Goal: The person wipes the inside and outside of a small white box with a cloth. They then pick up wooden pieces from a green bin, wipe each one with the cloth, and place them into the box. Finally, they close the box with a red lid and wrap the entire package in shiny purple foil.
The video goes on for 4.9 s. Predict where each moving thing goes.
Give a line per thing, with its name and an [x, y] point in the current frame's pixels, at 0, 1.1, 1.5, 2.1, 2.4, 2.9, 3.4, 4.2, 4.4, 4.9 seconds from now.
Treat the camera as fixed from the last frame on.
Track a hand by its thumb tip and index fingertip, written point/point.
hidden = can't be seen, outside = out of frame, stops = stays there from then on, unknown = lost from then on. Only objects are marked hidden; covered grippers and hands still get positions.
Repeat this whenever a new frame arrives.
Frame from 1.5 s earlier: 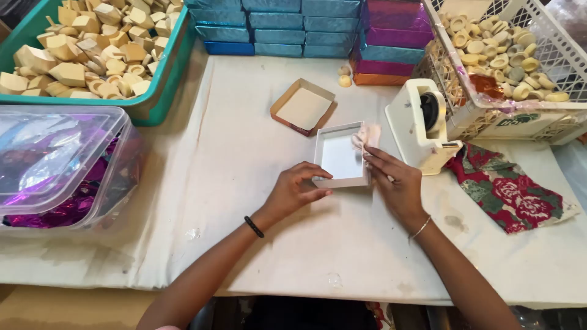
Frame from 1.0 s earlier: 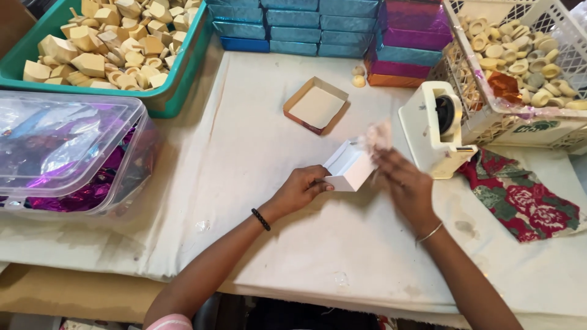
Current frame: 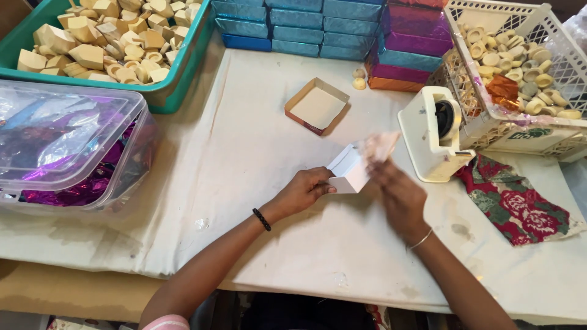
small white cardboard box: [354, 165] [365, 163] [368, 166] [350, 162] [349, 165] [365, 157] [351, 164] [353, 171] [360, 168] [352, 174]
pale pink wiping cloth: [379, 148] [380, 175] [380, 181] [349, 207] [358, 202] [363, 212] [373, 174] [351, 175] [349, 179] [347, 183]
left hand: [334, 190]/[335, 183] [335, 190]/[343, 183] [331, 201]/[348, 194] [322, 195]/[340, 192] [320, 195]/[338, 189] [327, 186]/[341, 178] [318, 181]/[330, 180] [346, 203]/[336, 160] [351, 209]/[336, 153] [342, 207]/[332, 155]
right hand: [380, 179]/[372, 167] [391, 160]/[391, 143] [393, 164]/[389, 150] [358, 190]/[348, 183] [360, 191]/[349, 185] [368, 189]/[356, 187] [393, 173]/[381, 168] [346, 166]/[345, 157] [339, 168]/[338, 161] [342, 171]/[338, 169]

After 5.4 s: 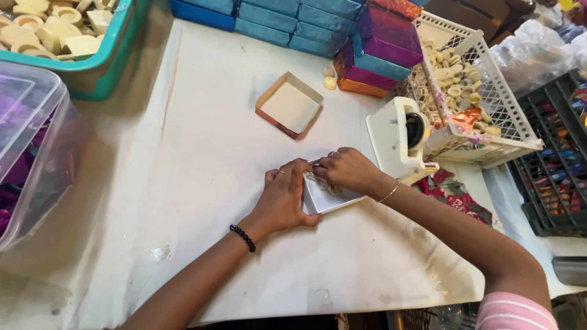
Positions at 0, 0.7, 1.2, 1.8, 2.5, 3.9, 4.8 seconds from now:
small white cardboard box: [332, 188] [329, 183] [331, 179] [319, 191] [350, 159] [203, 113] [203, 113]
pale pink wiping cloth: [327, 184] [339, 187] [350, 189] [371, 192] [358, 218] [315, 177] hidden
red and orange box lid: [289, 105] [289, 105] [289, 105] [289, 105] [293, 142] [323, 192] [310, 179]
left hand: [318, 219]/[308, 167] [318, 219]/[308, 168] [315, 217]/[310, 168] [294, 200]/[293, 152] [290, 175]/[278, 163] [297, 221]/[305, 151] [295, 214]/[299, 145]
right hand: [327, 175]/[318, 171] [340, 177]/[339, 176] [322, 201]/[327, 197] [384, 183]/[378, 177] [355, 205]/[348, 201] [326, 178]/[316, 171] [319, 177]/[318, 177]

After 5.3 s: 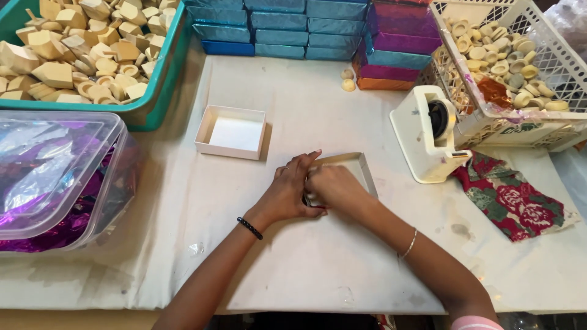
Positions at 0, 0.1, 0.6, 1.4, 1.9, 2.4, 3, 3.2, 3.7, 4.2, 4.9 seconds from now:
pale pink wiping cloth: hidden hidden [315, 155] [358, 141] [335, 160] [315, 177] [319, 190] [320, 183] [325, 196] [316, 195] [363, 136]
left hand: [324, 216]/[318, 152] [324, 216]/[317, 152] [325, 217]/[316, 149] [322, 216]/[316, 148] [341, 241]/[342, 167] unknown
right hand: [321, 197]/[318, 194] [322, 184]/[317, 180] [317, 165]/[314, 162] [362, 143]/[357, 131] [314, 176]/[310, 167] [322, 177]/[315, 168] [318, 176]/[313, 171] [317, 174]/[314, 169] [345, 200]/[335, 202] [324, 200]/[316, 194] [371, 139]/[368, 126]

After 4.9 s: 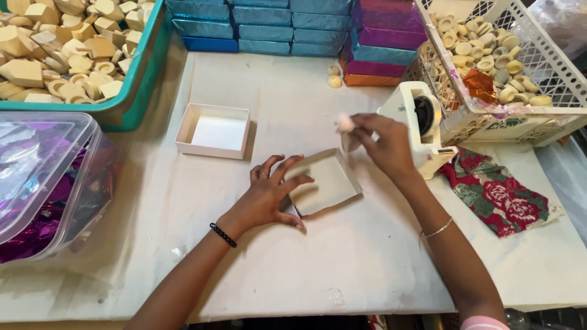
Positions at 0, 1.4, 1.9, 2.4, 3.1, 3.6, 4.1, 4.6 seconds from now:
pale pink wiping cloth: [347, 131] [305, 146] [299, 156] [277, 192] [310, 138] [287, 173] [327, 178] [392, 130]
red and orange box lid: [321, 183] [298, 175] [298, 172] [304, 172] [293, 166] [323, 187] [328, 209] [387, 89]
left hand: [305, 230]/[309, 177] [257, 150]/[273, 153] [261, 153]/[277, 154] [265, 157]/[276, 157] [258, 156]/[272, 148] [276, 172]/[293, 163] [278, 167]/[297, 171] [255, 158]/[241, 159]
right hand: [354, 134]/[351, 122] [313, 184]/[298, 153] [300, 202]/[279, 180] [301, 207]/[282, 199] [318, 162]/[308, 135] [300, 194]/[279, 174] [330, 184]/[323, 167] [399, 132]/[405, 115]

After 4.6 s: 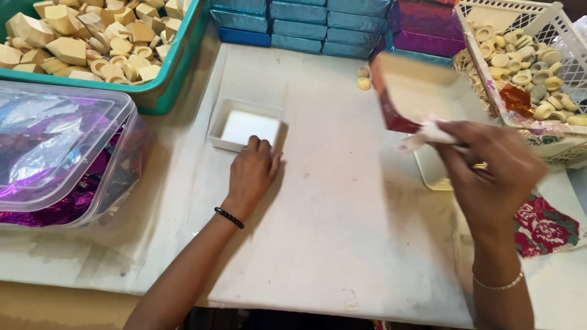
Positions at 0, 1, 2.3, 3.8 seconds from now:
small white cardboard box: [245, 126] [346, 200] [344, 192] [341, 190]
pale pink wiping cloth: [427, 136] [349, 171] [321, 174] [360, 170]
red and orange box lid: [427, 93] [300, 77] stops
left hand: [278, 154]/[265, 154] [335, 230]/[334, 175] [326, 225]/[324, 158] [326, 225]/[325, 161]
right hand: [435, 138]/[445, 121] [371, 170]/[356, 159] [335, 197]/[317, 191] [367, 188]/[364, 191]

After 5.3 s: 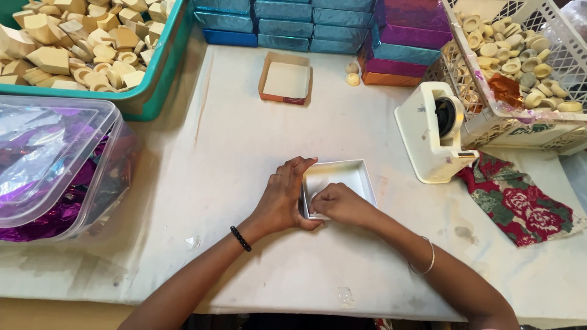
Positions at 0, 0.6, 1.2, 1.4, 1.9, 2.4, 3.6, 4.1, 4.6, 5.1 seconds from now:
small white cardboard box: [338, 188] [335, 179] [325, 188] [319, 176] [335, 164] [322, 168] [328, 156] [339, 159] [319, 145] [301, 126]
pale pink wiping cloth: [317, 211] [346, 160] [316, 177] [319, 160] [311, 171] [347, 162] [329, 183] [330, 184] [332, 184] [333, 151]
left hand: [320, 225]/[313, 159] [318, 217]/[307, 202] [308, 220]/[316, 172] [320, 201]/[314, 161] [314, 201]/[312, 181] [317, 195]/[310, 175] [323, 196]/[318, 166] [301, 192]/[322, 188] [295, 182]/[305, 171] [285, 173]/[294, 154]
right hand: [318, 206]/[322, 217] [364, 156]/[349, 143] [323, 187]/[312, 176] [327, 179]/[322, 169] [303, 190]/[292, 166] [352, 155]/[344, 136] [329, 175]/[321, 165] [337, 173]/[329, 170] [331, 178]/[320, 173] [353, 152]/[343, 137]

